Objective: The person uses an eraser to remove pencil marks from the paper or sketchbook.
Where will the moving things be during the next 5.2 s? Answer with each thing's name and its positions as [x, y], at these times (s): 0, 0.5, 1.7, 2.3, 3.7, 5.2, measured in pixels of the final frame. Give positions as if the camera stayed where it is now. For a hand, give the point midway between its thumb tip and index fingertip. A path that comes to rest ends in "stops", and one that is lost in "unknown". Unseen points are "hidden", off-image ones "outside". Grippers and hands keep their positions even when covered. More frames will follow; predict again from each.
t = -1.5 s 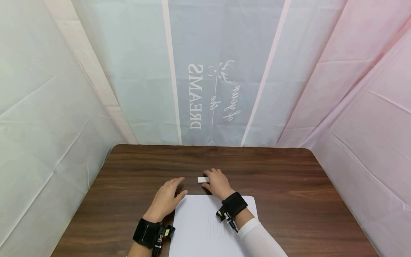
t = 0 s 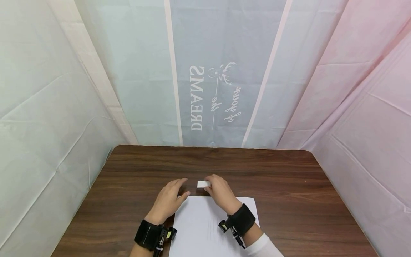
white eraser: [204, 184] [204, 189] [204, 195] stops
left hand: [190, 188] [193, 188] [199, 196] [199, 197] [201, 200] [194, 218]
right hand: [207, 187] [206, 192] [206, 199] stops

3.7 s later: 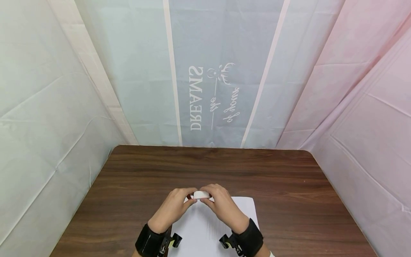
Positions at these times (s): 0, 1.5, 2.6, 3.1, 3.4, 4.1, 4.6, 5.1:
white paper with pencil marks: [214, 230] [214, 229] [214, 227] [214, 225] [214, 223] [214, 218] [215, 215] [215, 214]
left hand: [200, 199] [193, 218] [194, 223] [195, 221] [195, 219] [196, 216] [197, 211] [197, 212]
right hand: [202, 199] [202, 198] [202, 198] [203, 198] [204, 198] [205, 196] [207, 194] [208, 192]

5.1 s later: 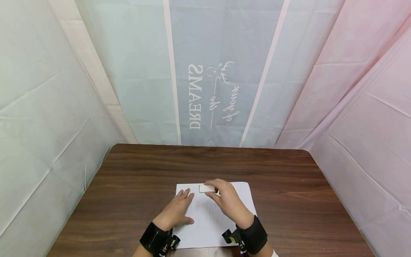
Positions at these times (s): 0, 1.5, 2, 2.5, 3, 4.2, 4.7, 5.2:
white eraser: [207, 188] [211, 187] [210, 193] [209, 196] [208, 198] stops
right hand: [208, 192] [212, 189] [210, 194] [209, 198] [209, 201] [210, 203] stops

